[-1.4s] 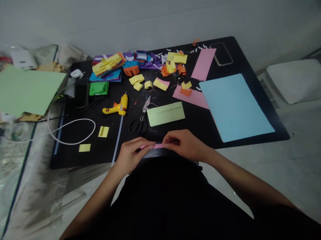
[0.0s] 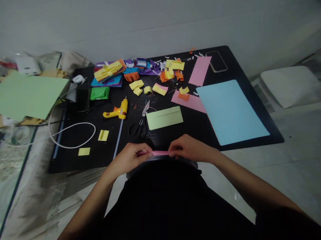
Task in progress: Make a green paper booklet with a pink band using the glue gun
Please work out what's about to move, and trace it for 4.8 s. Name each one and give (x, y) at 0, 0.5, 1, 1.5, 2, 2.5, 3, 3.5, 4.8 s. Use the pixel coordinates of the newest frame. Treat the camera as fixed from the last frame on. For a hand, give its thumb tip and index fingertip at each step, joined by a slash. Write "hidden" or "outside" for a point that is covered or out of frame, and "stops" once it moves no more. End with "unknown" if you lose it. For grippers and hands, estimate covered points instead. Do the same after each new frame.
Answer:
folded pink paper strip: (163, 153) (164, 154) (161, 150) (160, 151) (153, 151) (158, 153) (160, 150) (155, 144) (152, 141)
left hand: (153, 154)/(153, 157) (160, 156)/(158, 161) (150, 152)/(147, 158) (140, 151)/(138, 156) (153, 152)/(152, 157) (141, 153)/(139, 157) (140, 149)/(137, 155) (136, 141)/(135, 144) (140, 128)/(140, 134)
right hand: (172, 154)/(170, 158) (173, 155)/(172, 159) (173, 153)/(174, 156) (182, 152)/(184, 156) (154, 157)/(154, 156) (170, 156)/(171, 160) (176, 152)/(177, 156) (175, 148)/(175, 151) (161, 156)/(160, 156)

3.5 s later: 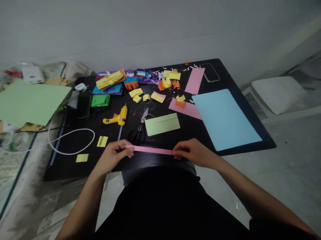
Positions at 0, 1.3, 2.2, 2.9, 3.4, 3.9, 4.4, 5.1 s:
folded pink paper strip: (153, 150) (150, 147) (165, 144) (168, 144) (170, 142) (171, 143) (171, 143) (168, 147)
yellow hot glue gun: (120, 117) (120, 117) (121, 116) (95, 116) (119, 140) (122, 141) (119, 140) (119, 124)
left hand: (135, 147)/(134, 150) (139, 134)/(139, 140) (112, 127)/(113, 115) (105, 122)/(105, 122) (123, 148)/(126, 148) (125, 148)/(126, 149) (124, 145)/(125, 145) (110, 133)/(113, 122)
right hand: (173, 153)/(173, 157) (159, 162)/(158, 162) (156, 145)/(154, 143) (159, 145)/(157, 144) (159, 144)/(157, 144) (158, 145)/(156, 144) (159, 145)/(159, 144) (159, 144)/(158, 146)

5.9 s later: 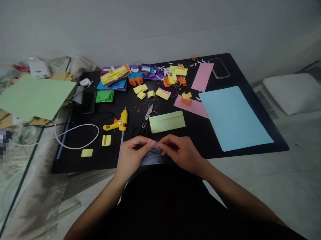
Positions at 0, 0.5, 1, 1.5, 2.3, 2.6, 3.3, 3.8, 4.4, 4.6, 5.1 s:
folded pink paper strip: (167, 148) (167, 148) (168, 146) (167, 147) (171, 147) (177, 148) (175, 152) (167, 150) (161, 141) (171, 138) (178, 152)
left hand: (154, 142)/(154, 143) (152, 142)/(152, 143) (122, 130)/(123, 129) (148, 139)/(150, 142) unknown
right hand: (158, 145)/(158, 148) (158, 146)/(157, 148) (161, 144)/(160, 148) (159, 145)/(158, 148) (162, 143)/(163, 146) (167, 132)/(168, 137) (163, 139)/(165, 143) (158, 147)/(160, 148) (180, 136)/(181, 138) (184, 125)/(184, 126) (171, 126)/(171, 134)

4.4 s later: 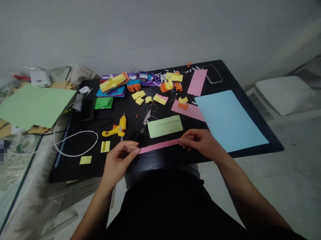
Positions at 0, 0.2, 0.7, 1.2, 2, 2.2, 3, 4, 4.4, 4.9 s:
folded pink paper strip: (160, 145) (169, 142) (176, 156) (174, 162) (173, 162) (173, 162) (174, 160) (168, 163) (167, 164) (149, 148)
yellow hot glue gun: (120, 127) (120, 127) (120, 127) (119, 125) (137, 142) (140, 141) (126, 134) (120, 126) stops
left hand: (139, 150)/(138, 144) (152, 161)/(153, 153) (111, 136)/(112, 125) (115, 133)/(117, 124) (138, 148)/(140, 151) (140, 148)/(140, 153) (130, 140)/(129, 139) (157, 147)/(156, 147) (154, 144)/(155, 146) (130, 133)/(129, 135)
right hand: (177, 141)/(179, 142) (181, 129)/(181, 131) (168, 131)/(169, 138) (158, 141)/(157, 142) (159, 142)/(153, 141) (159, 143)/(154, 141) (160, 139)/(155, 141) (154, 147)/(154, 160) (154, 150)/(151, 160) (163, 156)/(164, 165)

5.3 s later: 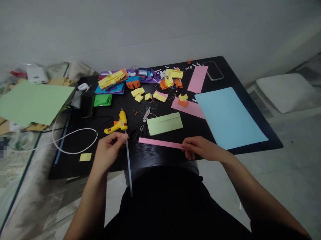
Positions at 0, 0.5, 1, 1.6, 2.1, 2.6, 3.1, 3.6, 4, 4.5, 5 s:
folded pink paper strip: (165, 143) (158, 139) (159, 146) (163, 149) (167, 140) (170, 139) (169, 138) (169, 138) stops
yellow hot glue gun: (120, 122) (120, 122) (120, 122) (120, 122) (120, 122) (118, 120) (121, 139) (127, 139) (127, 139) (130, 139) (112, 124)
left hand: (128, 135)/(127, 139) (139, 133)/(140, 126) (155, 139)/(154, 137) (155, 138)/(153, 133) (117, 132)/(116, 122) (115, 128)/(115, 121) (128, 142)/(128, 143) (131, 143)/(130, 146) (132, 143)/(130, 146) (134, 143)/(130, 146) (112, 132)/(110, 124)
right hand: (179, 144)/(183, 152) (174, 145)/(177, 154) (159, 151)/(158, 142) (158, 143)/(156, 141) (162, 139)/(162, 136) (166, 137)/(165, 134) (166, 137)/(164, 134) (166, 137)/(164, 134) (166, 137)/(164, 134) (166, 137)/(165, 134) (165, 140)/(167, 138)

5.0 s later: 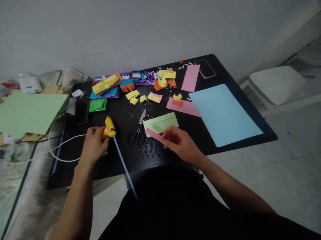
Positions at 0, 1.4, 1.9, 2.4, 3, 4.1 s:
folded pink paper strip: (165, 141) (161, 155) (162, 159) (153, 150) (153, 148) (162, 126)
left hand: (109, 136)/(107, 128) (150, 146)/(151, 137) (151, 147)/(153, 142) (137, 140)/(138, 145) (129, 140)/(131, 143) (111, 134)/(114, 130)
right hand: (161, 141)/(163, 139) (155, 153)/(154, 153) (149, 149)/(149, 156) (156, 153)/(159, 158) (169, 156)/(169, 154) (156, 141)/(158, 139)

